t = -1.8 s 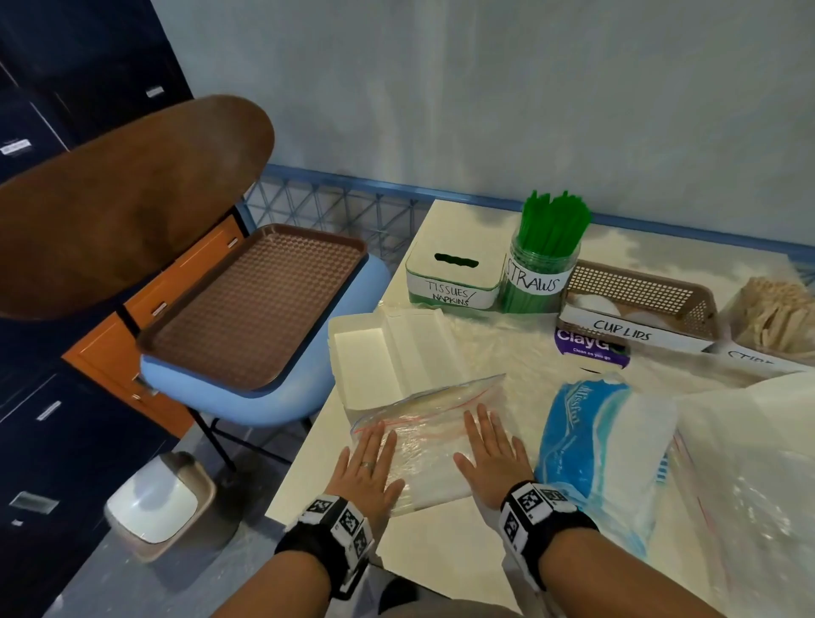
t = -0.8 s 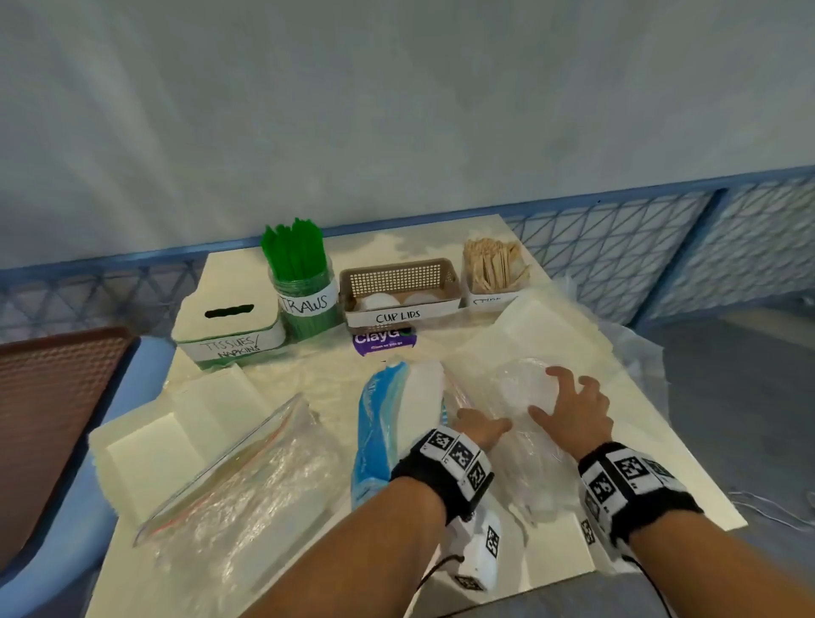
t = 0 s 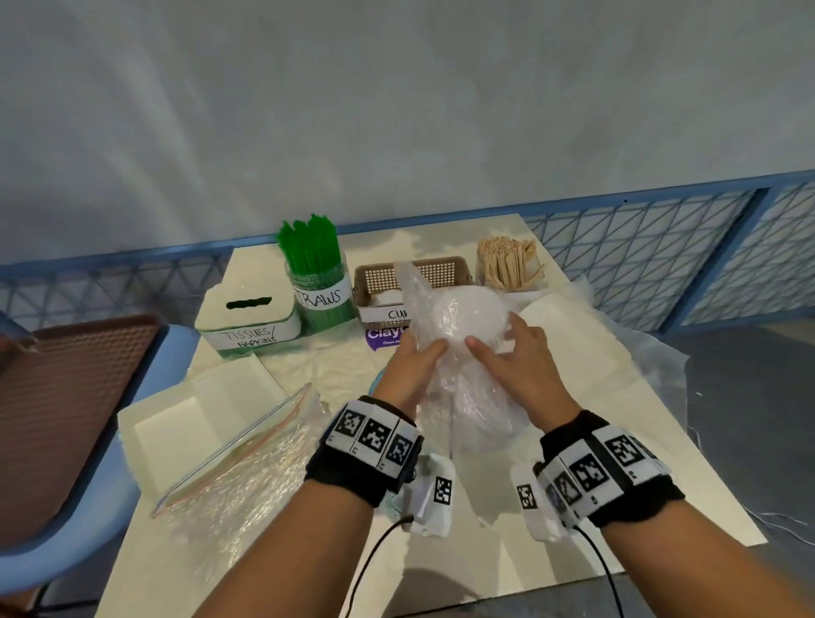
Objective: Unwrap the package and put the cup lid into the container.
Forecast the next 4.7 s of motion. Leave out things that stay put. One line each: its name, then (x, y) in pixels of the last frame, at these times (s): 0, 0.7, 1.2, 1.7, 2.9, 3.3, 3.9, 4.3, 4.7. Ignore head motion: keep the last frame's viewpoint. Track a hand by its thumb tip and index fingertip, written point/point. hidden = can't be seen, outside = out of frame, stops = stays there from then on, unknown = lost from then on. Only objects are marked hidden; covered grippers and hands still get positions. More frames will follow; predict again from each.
clear zip bag: (461, 363) (323, 379) (333, 357) (323, 359) (333, 383) (336, 386) (336, 389) (335, 390) (322, 366)
stack of white cup lids: (467, 319) (324, 341) hidden hidden (325, 351) (327, 350) (321, 345) (344, 321) (347, 264)
stack of white cup lids: hidden hidden hidden hidden (324, 402) (324, 402) (324, 402) (324, 402) (300, 382)
left hand: (448, 339)/(435, 323) (301, 328)/(302, 325) (322, 326)/(320, 312) (259, 324)/(262, 322) (300, 344)/(296, 340) (302, 331)/(295, 342) (282, 341)/(276, 341) (275, 357)/(269, 347) (272, 229)/(282, 254)
right hand: (465, 339)/(500, 312) (341, 349)/(354, 341) (328, 325)/(336, 328) (401, 329)/(401, 324) (304, 361)/(354, 328) (315, 358)/(353, 330) (320, 342)/(336, 314) (337, 313)/(347, 306) (342, 274)/(354, 233)

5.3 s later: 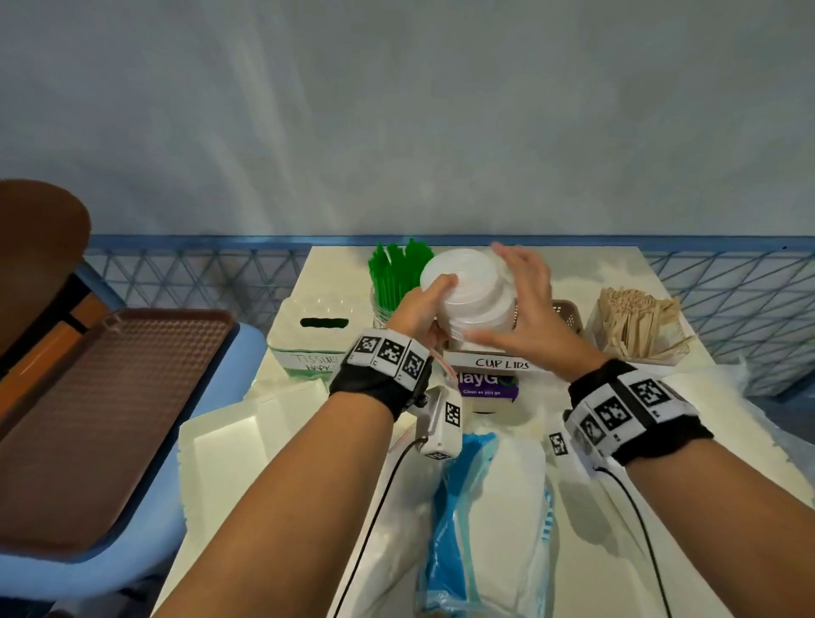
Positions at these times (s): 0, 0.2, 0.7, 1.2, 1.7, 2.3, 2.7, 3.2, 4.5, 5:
clear zip bag: (374, 392) (365, 379) (365, 379) (365, 379) (365, 379) (389, 415) (392, 424) (405, 431) (400, 446) (404, 432)
stack of white cup lids: (467, 292) (483, 298) (493, 317) (478, 323) (477, 323) stops
stack of white cup lids: hidden hidden hidden hidden hidden hidden hidden hidden (383, 395) (411, 344)
left hand: (456, 278)/(458, 290) (480, 281)/(452, 276) (474, 305)/(462, 311) (477, 308)/(456, 322) (485, 310)/(467, 317) (394, 479)/(384, 391) (382, 484)/(361, 440) (381, 502)/(359, 499) (351, 428)/(356, 403) (368, 282)/(397, 340)
right hand: (461, 333)/(489, 248) (494, 272)/(500, 284) (493, 305)/(502, 299) (472, 313)/(485, 315) (487, 298)/(500, 313) (384, 407)/(377, 391) (374, 436)/(404, 419) (379, 454)/(420, 426) (393, 384)/(387, 378) (409, 372)/(414, 295)

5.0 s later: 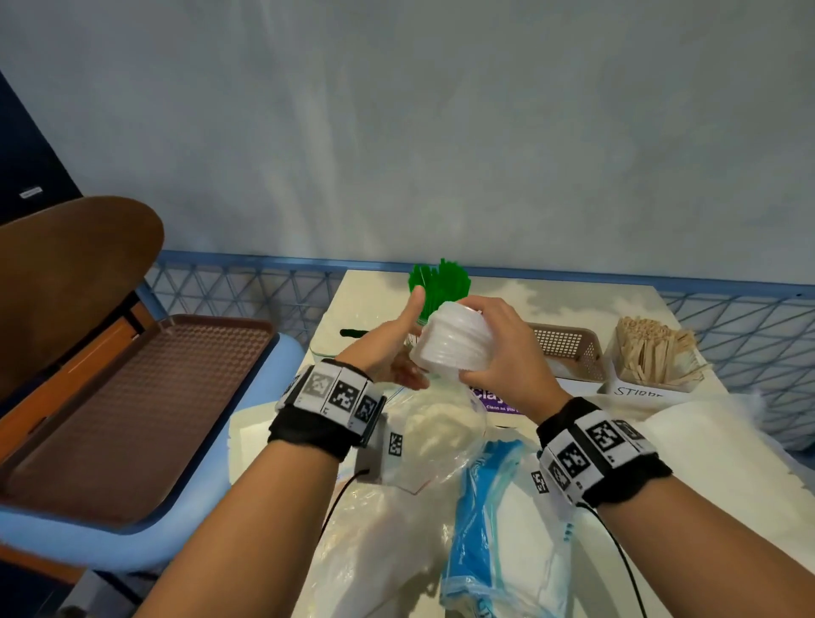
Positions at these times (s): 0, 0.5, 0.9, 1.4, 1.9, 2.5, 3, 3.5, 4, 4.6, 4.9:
clear zip bag: (436, 431) (417, 423) (402, 416) (402, 416) (402, 416) (402, 416) (422, 422) (366, 401) (341, 370) (333, 400) (351, 411)
stack of white cup lids: (455, 340) (526, 310) (562, 323) (563, 346) (561, 352) stops
left hand: (420, 287)/(439, 340) (519, 280)/(510, 303) (560, 300)/(537, 305) (556, 341)/(536, 338) (548, 345)/(536, 343) (542, 308)/(540, 311) (428, 467)/(418, 451) (369, 405)/(360, 388) (323, 409)/(319, 404) (145, 402)/(148, 413) (352, 377)/(324, 324)
right hand: (449, 368)/(456, 302) (504, 354)/(516, 278) (568, 308)/(562, 312) (561, 336)/(567, 330) (572, 338)/(573, 333) (506, 366)/(499, 361) (460, 384)/(459, 364) (380, 407)/(380, 395) (350, 387)/(352, 376) (415, 316)/(418, 310) (331, 338)/(330, 334)

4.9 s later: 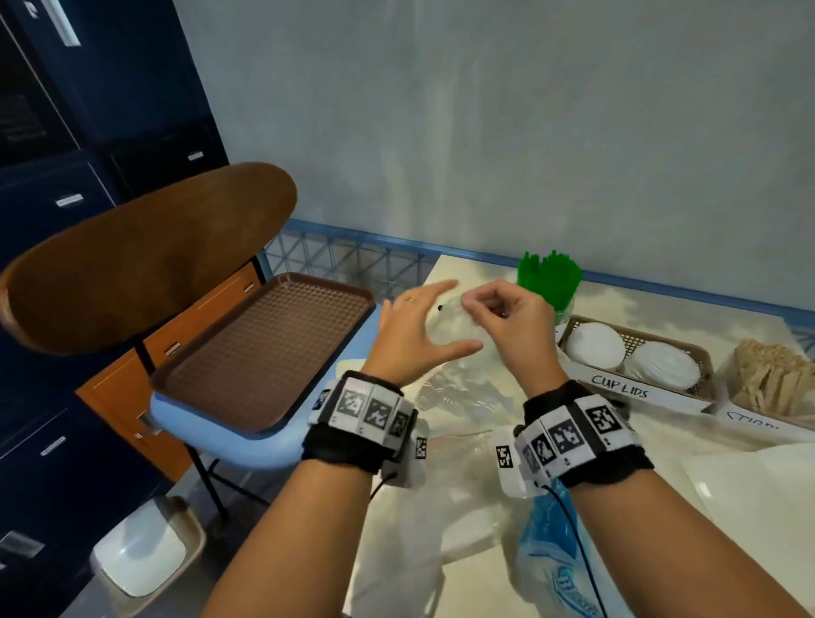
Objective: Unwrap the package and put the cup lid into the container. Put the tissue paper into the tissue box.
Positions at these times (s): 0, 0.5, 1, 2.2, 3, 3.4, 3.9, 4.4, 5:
clear zip bag: (465, 370) (451, 347) (448, 364) (466, 349) (437, 342) (438, 476) (422, 500) (433, 497) (427, 504)
left hand: (480, 335)/(454, 287) (394, 292)/(410, 304) (383, 298)/(367, 303) (436, 334)/(423, 296) (353, 354)/(351, 345) (355, 469)/(355, 508) (386, 513)/(358, 462) (421, 489)/(400, 450) (411, 512)/(394, 468)
right hand: (463, 299)/(464, 295) (512, 329)/(520, 310) (515, 304)/(517, 306) (501, 323)/(497, 327) (511, 325)/(500, 329) (500, 444)/(511, 470) (448, 474)/(454, 406) (423, 499)/(432, 452) (437, 491)/(450, 453)

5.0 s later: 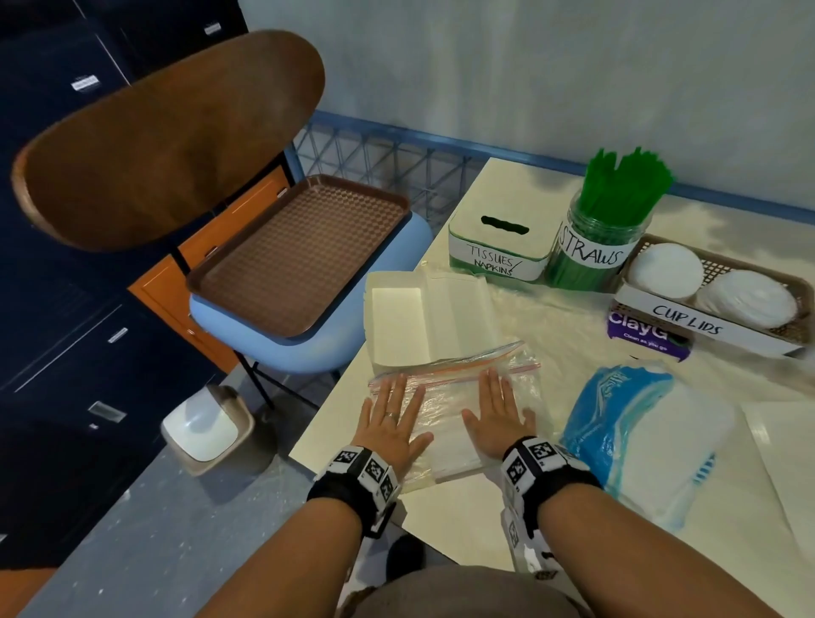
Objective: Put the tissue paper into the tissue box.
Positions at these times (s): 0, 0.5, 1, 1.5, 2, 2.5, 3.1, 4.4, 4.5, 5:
clear zip bag: (452, 420) (451, 421) (399, 390) stops
green labeled tissue box: (495, 262) (495, 262) (495, 262) (497, 259) (488, 238) (518, 351) (563, 422) (574, 400) stops
white slotted tissue box lid: (504, 224) (504, 224) (504, 224) (505, 220) (498, 192) (531, 292) (584, 369) (577, 366) (587, 365) (801, 440)
left hand: (436, 426)/(421, 384) (418, 430)/(406, 384) (412, 266)/(401, 277) (473, 211)/(445, 203) (451, 207)/(444, 200) (483, 282)/(473, 258) (520, 361)/(516, 327) (538, 327)/(518, 326) (547, 316)/(530, 312) (675, 339)/(665, 331)
right hand: (463, 409)/(481, 374) (478, 416)/(498, 375) (500, 308)/(506, 291) (525, 266)/(550, 261) (514, 248)/(536, 225) (561, 328)/(605, 308) (601, 406)/(654, 377) (566, 370)/(587, 364) (592, 370)/(618, 358) (792, 430)/(812, 421)

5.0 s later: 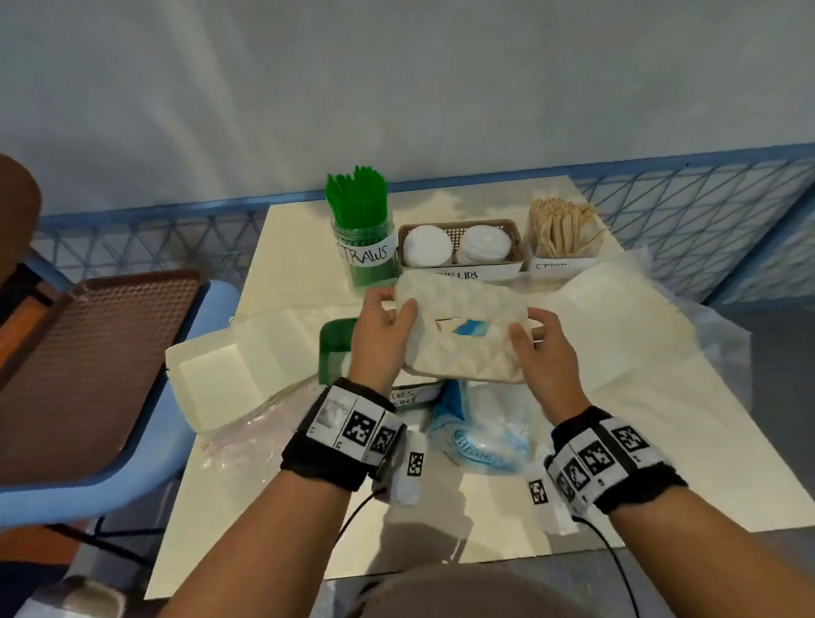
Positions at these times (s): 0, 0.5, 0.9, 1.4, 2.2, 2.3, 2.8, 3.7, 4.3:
white slotted tissue box lid: (462, 327) (640, 439) (649, 441) (649, 441) (649, 441) (649, 441) hidden hidden hidden
blue plastic tissue package: (484, 420) (484, 420) (484, 420) (502, 398) (501, 402) (500, 403) (498, 415) (490, 358) (490, 358)
stack of white tissues: hidden hidden hidden (500, 374) (509, 374) (509, 375) (498, 361) (470, 301) (365, 342)
left hand: (409, 296)/(402, 293) (561, 416)/(549, 400) (557, 379)/(552, 364) (451, 343)/(453, 322) (453, 369)/(476, 340) (455, 369)/(479, 344) (449, 341)/(455, 309) (456, 286)/(453, 259) (326, 321)/(316, 319)
right hand: (510, 321)/(522, 309) (667, 435)/(683, 439) (624, 406)/(632, 389) (514, 380)/(529, 353) (494, 362)/(537, 363) (489, 360)/(530, 368) (494, 363)/(513, 345) (481, 335)/(500, 300) (396, 333)/(405, 304)

